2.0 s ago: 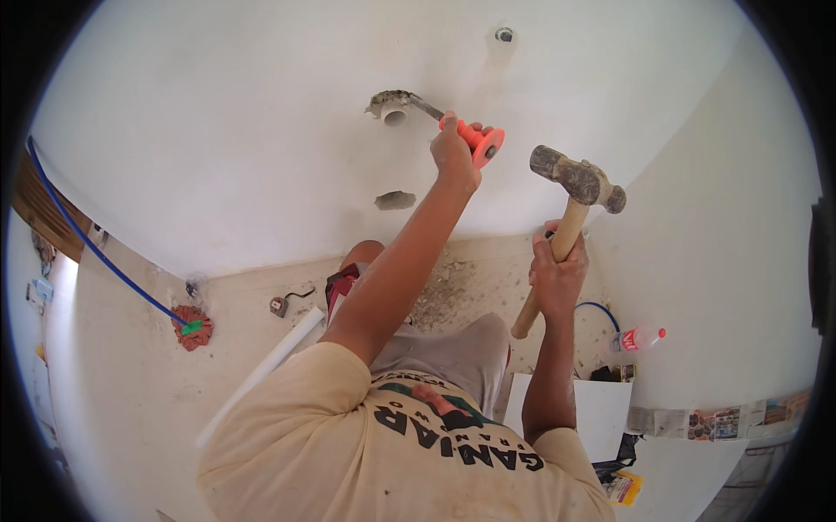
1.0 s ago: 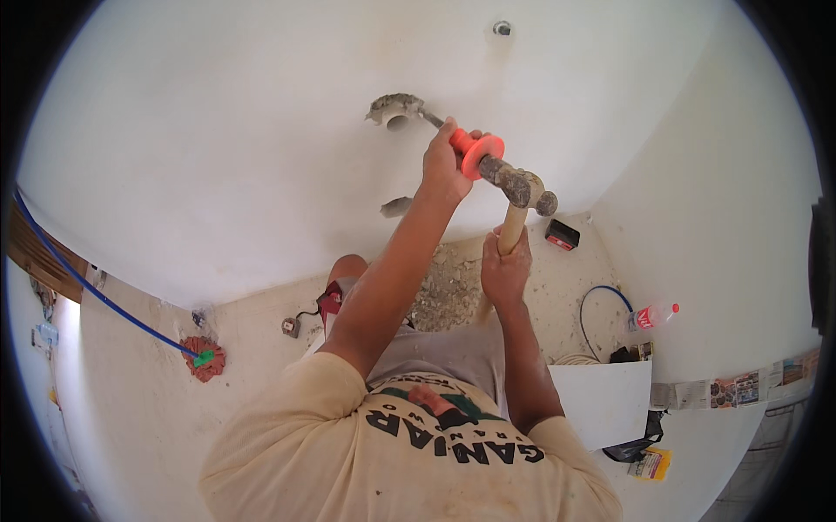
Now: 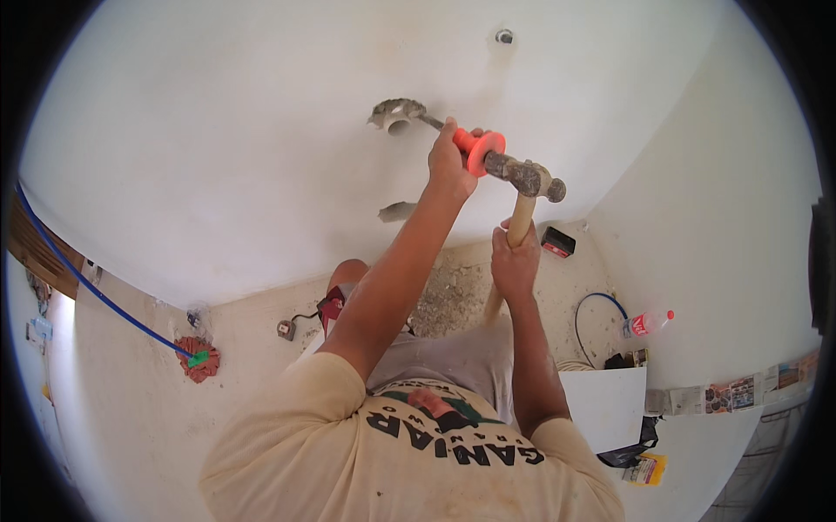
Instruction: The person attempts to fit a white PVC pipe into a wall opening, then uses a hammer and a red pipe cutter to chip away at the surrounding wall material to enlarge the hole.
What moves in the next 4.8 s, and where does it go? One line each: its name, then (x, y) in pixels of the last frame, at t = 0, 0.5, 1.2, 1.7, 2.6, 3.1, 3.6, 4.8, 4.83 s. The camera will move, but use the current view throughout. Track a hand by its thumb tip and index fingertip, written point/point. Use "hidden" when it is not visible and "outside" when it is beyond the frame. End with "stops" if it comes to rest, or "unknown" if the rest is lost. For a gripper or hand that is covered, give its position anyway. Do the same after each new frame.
chisel with orange-red grip and guard: (465, 141) (461, 149) (457, 156) (450, 156) (455, 162) (457, 143) (466, 138) (470, 132) (476, 129)
ball-peen hammer with wooden handle: (521, 219) (522, 225) (568, 250) (507, 232) (553, 247) (506, 229) (528, 229) (541, 220) (547, 223)
left hand: (449, 115)/(462, 125) (448, 125)/(461, 136) (447, 129)/(452, 140) (441, 127)/(447, 139) (445, 135)/(454, 147) (445, 124)/(456, 136) (446, 119)/(460, 129) (444, 117)/(465, 123) (447, 113)/(468, 118)
right hand: (498, 228)/(504, 225) (499, 238)/(508, 232) (539, 258)/(550, 250) (487, 246)/(495, 238) (522, 258)/(532, 247) (506, 235)/(516, 232) (514, 226)/(521, 224) (520, 233)/(527, 228) (525, 235)/(532, 229)

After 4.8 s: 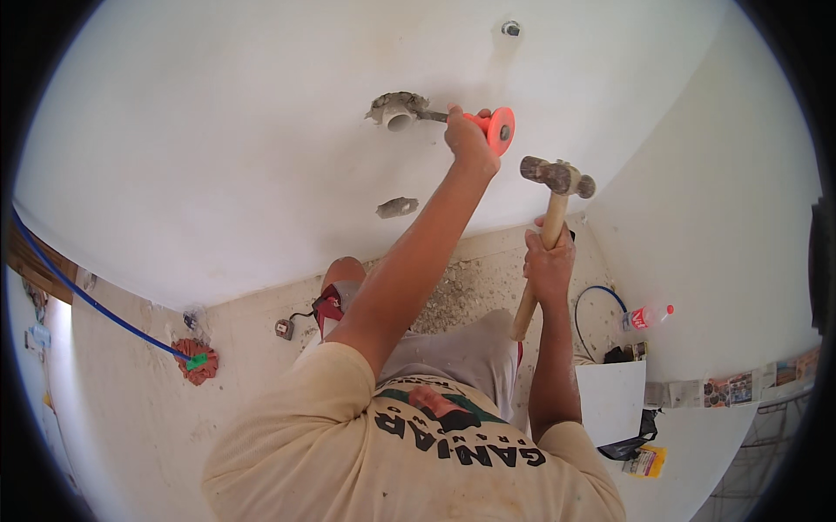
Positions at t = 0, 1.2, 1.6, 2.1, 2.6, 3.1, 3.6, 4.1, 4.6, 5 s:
chisel with orange-red grip and guard: (479, 124) (466, 93) (460, 94) (460, 98) (446, 130) (413, 209) (397, 186) (389, 179) (391, 174) (390, 170)
ball-peen hammer with wooden handle: (553, 222) (634, 115) (595, 113) (594, 129) (555, 200) (552, 250) (514, 288) (432, 282) (428, 293) (423, 274)
left hand: (449, 107)/(471, 113) (437, 91)/(455, 82) (431, 92)/(451, 83) (433, 94)/(451, 88) (431, 113)/(439, 125) (414, 180)/(421, 196) (387, 160)/(402, 173) (384, 155)/(398, 169) (384, 150)/(397, 164) (385, 146)/(398, 160)
right hand: (530, 234)/(537, 228) (593, 114)/(599, 110) (570, 127)/(575, 123) (563, 144)/(568, 137) (532, 216)/(538, 207) (530, 264)/(538, 253) (483, 286)/(494, 278) (419, 293)/(425, 275) (413, 297)/(417, 280) (418, 284)/(419, 265)

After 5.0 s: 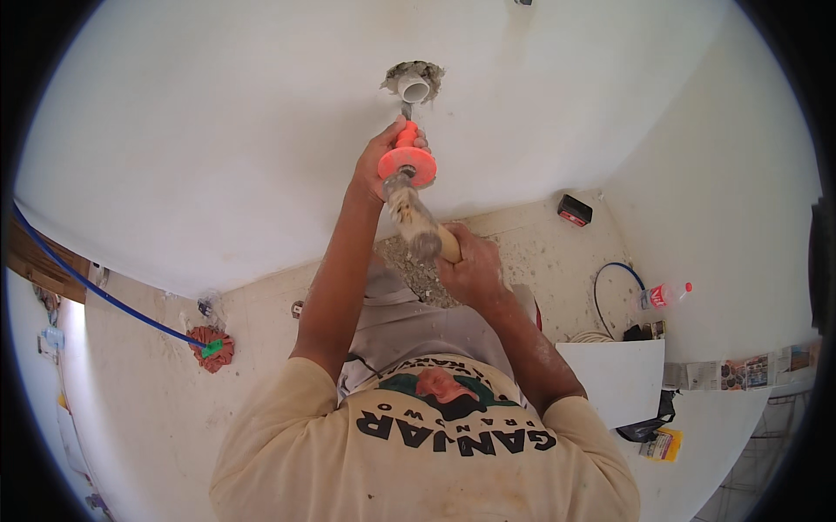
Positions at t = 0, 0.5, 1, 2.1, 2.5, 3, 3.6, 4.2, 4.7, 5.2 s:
chisel with orange-red grip and guard: (406, 140) (404, 143) (397, 151) (416, 159) (413, 145) (412, 144) (395, 154) (402, 155) (410, 129) (404, 140)
ball-peen hammer with wooden handle: (444, 243) (437, 254) (460, 255) (493, 266) (492, 266) (445, 265) (464, 256) (483, 251) (444, 227) (447, 232)
left hand: (400, 116)/(414, 129) (401, 119)/(415, 131) (403, 122)/(413, 143) (410, 128)/(428, 147) (408, 121)/(427, 139) (406, 118)/(426, 135) (418, 145)/(403, 160) (395, 128)/(410, 142) (401, 110)/(411, 125) (401, 116)/(408, 130)
right hand: (439, 254)/(440, 234) (435, 260)/(435, 242) (458, 268)/(463, 252) (484, 274)/(489, 262) (475, 269)/(481, 247) (438, 261)/(440, 242) (455, 261)/(461, 249) (465, 257)/(468, 245) (440, 243)/(445, 221) (435, 244)/(445, 222)

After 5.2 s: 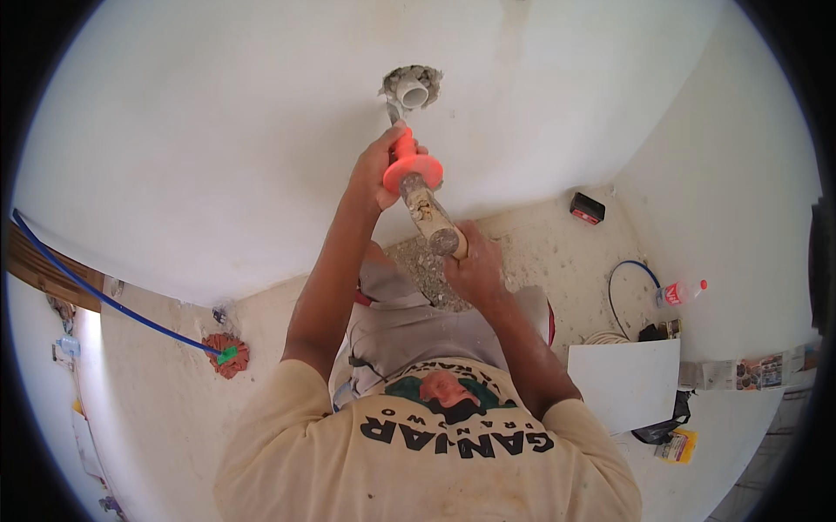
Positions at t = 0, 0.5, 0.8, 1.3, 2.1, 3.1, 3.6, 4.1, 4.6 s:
chisel with orange-red grip and guard: (405, 147) (398, 146) (400, 147) (383, 167) (397, 159) (410, 167) stops
ball-peen hammer with wooden handle: (452, 240) (451, 241) (445, 235) (467, 262) (446, 246) (492, 260) (453, 245) (460, 250) (466, 253)
left hand: (400, 123)/(409, 137) (394, 123)/(404, 137) (398, 123)/(409, 138) (388, 139)/(395, 155) (401, 129)/(406, 143) (413, 139)/(418, 155) stops
right hand: (440, 253)/(450, 230) (434, 260)/(443, 239) (441, 248)/(446, 230) (457, 268)/(463, 254) (439, 255)/(445, 236) (475, 266)/(478, 255) (450, 262)/(456, 244) stops

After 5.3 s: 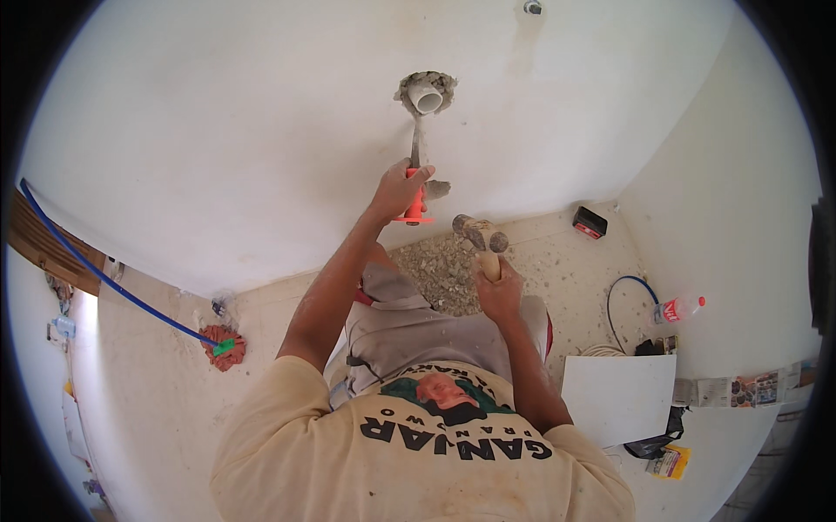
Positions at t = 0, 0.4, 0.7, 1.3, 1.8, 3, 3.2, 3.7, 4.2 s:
chisel with orange-red grip and guard: (414, 193) (420, 165) (418, 202) (408, 144) (401, 139) (377, 252) (366, 269) (378, 273) (380, 271)
ball-peen hammer with wooden handle: (489, 262) (494, 256) (499, 239) (525, 264) (539, 277) (508, 127) (487, 101) (516, 88) (490, 101)
left hand: (433, 169)/(423, 178) (429, 138)/(429, 152) (440, 180)/(436, 188) (429, 117)/(417, 116) (419, 115)/(414, 116) (386, 216)/(386, 220) (373, 233)/(375, 236) (385, 240)/(386, 244) (388, 245)/(387, 246)
right hand: (481, 270)/(483, 259) (484, 259)/(489, 251) (482, 239)/(485, 232) (507, 267)/(510, 261) (521, 281)/(524, 275) (482, 134)/(487, 127) (472, 117)/(475, 111) (487, 106)/(493, 103) (478, 115)/(485, 109)

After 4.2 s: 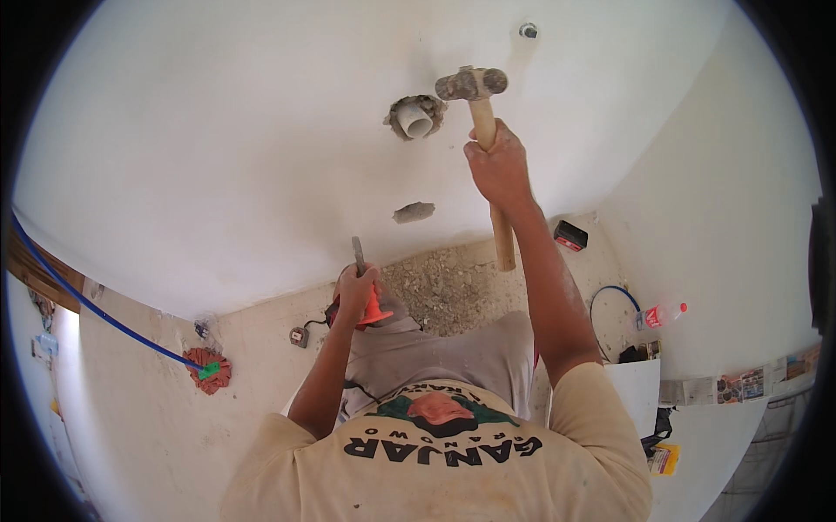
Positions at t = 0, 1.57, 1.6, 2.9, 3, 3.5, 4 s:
chisel with orange-red grip and guard: (368, 295) (405, 286) (409, 286) (457, 218) (457, 206) (442, 183) (436, 183)
ball-peen hammer with wooden handle: (485, 128) (502, 245) (501, 256) (546, 258) (537, 257) (514, 265) (508, 275)
left hand: (376, 268)/(375, 269) (416, 270)/(413, 271) (420, 270)/(416, 271) (460, 198)/(464, 200) (455, 186)/(461, 188) (435, 167)/(448, 168) (431, 168)/(445, 171)
right hand: (473, 143)/(479, 136) (490, 252)/(496, 248) (490, 261)/(495, 259) (536, 263)/(543, 251) (526, 263)/(533, 250) (498, 272)/(509, 257) (487, 276)/(500, 260)

